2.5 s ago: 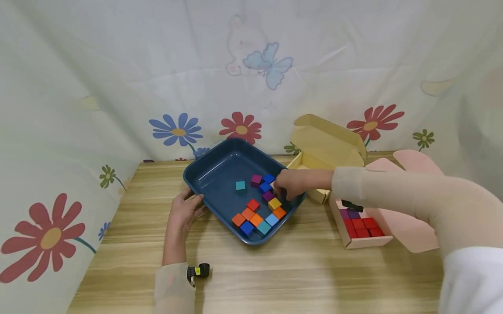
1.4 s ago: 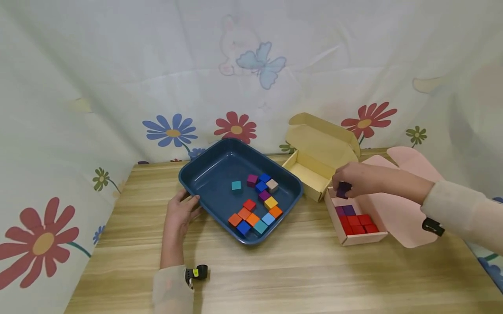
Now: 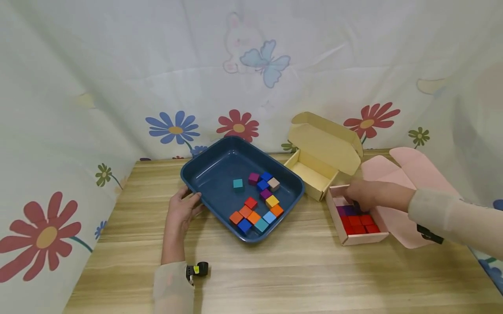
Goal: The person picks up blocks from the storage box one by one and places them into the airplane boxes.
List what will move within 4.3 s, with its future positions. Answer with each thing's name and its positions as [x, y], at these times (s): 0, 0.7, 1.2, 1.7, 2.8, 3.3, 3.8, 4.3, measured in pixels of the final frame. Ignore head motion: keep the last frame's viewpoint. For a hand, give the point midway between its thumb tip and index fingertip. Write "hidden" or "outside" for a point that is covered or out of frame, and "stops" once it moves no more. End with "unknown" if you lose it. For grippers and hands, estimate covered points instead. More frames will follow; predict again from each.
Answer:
magenta block: [254, 178] [254, 178] [254, 178] [254, 178] [255, 177] [276, 177] [296, 183] [327, 187]
right hand: [341, 204] [345, 210] [315, 180] [264, 177] [248, 180] [268, 180] [288, 186] [317, 190]

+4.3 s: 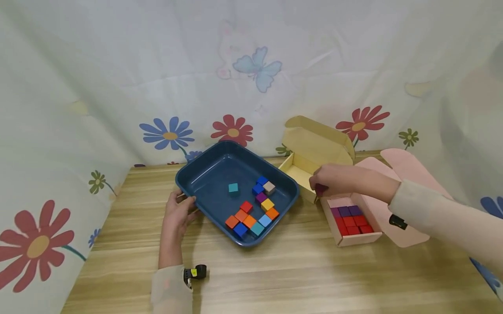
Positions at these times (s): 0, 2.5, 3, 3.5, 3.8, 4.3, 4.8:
magenta block: [321, 189] [332, 204] stops
purple block: [261, 198] [261, 198] [261, 198] [257, 200] [256, 202] [258, 191] [273, 185]

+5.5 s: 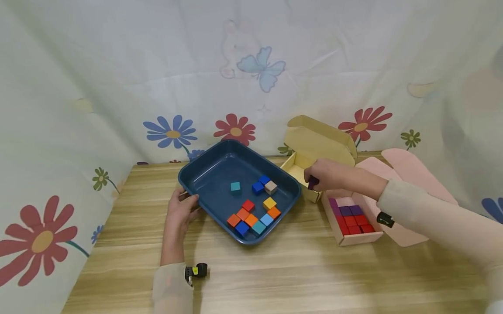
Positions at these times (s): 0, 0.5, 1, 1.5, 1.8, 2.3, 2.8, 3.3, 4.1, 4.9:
purple block: [313, 182] [332, 189] [346, 197] stops
right hand: [304, 185] [323, 194] [337, 200] [333, 200] [333, 200] [335, 200] [319, 189] [276, 180] [269, 185] [268, 185]

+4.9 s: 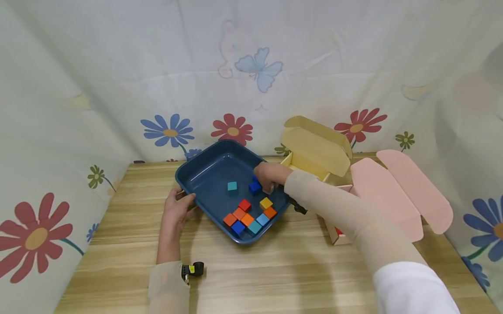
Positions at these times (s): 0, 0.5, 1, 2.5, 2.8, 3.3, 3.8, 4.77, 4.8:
beige block: [268, 188] [270, 180] [289, 179] [346, 200] [346, 200] [353, 196] stops
right hand: [264, 184] [262, 179] [282, 177] [332, 196] [329, 194] [331, 192] [331, 190] [236, 184] [236, 184]

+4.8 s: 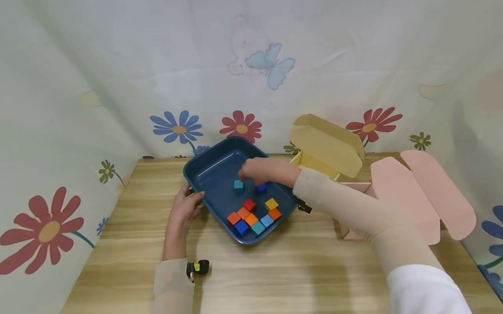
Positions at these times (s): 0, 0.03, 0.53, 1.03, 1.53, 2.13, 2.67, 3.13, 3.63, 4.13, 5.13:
blue block: [263, 178] [263, 178] [261, 178] [262, 177] [281, 158] [311, 172] [318, 183] [321, 189] stops
right hand: [244, 183] [244, 182] [259, 180] [257, 178] [274, 159] [305, 171] [312, 181] [313, 188] [312, 187] [297, 170] [250, 189]

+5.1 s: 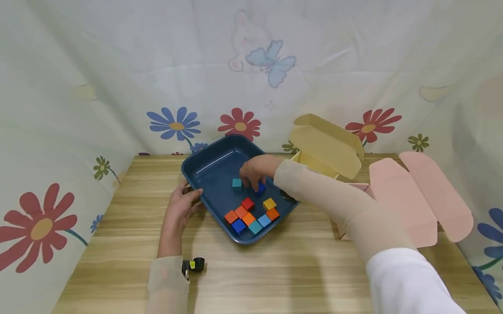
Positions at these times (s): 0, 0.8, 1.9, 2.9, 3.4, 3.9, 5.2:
blue block: [259, 188] [258, 186] hidden hidden [302, 167] [320, 182] [321, 185]
right hand: [247, 188] [251, 189] [244, 171] [280, 164] [299, 169] [311, 177] [291, 167]

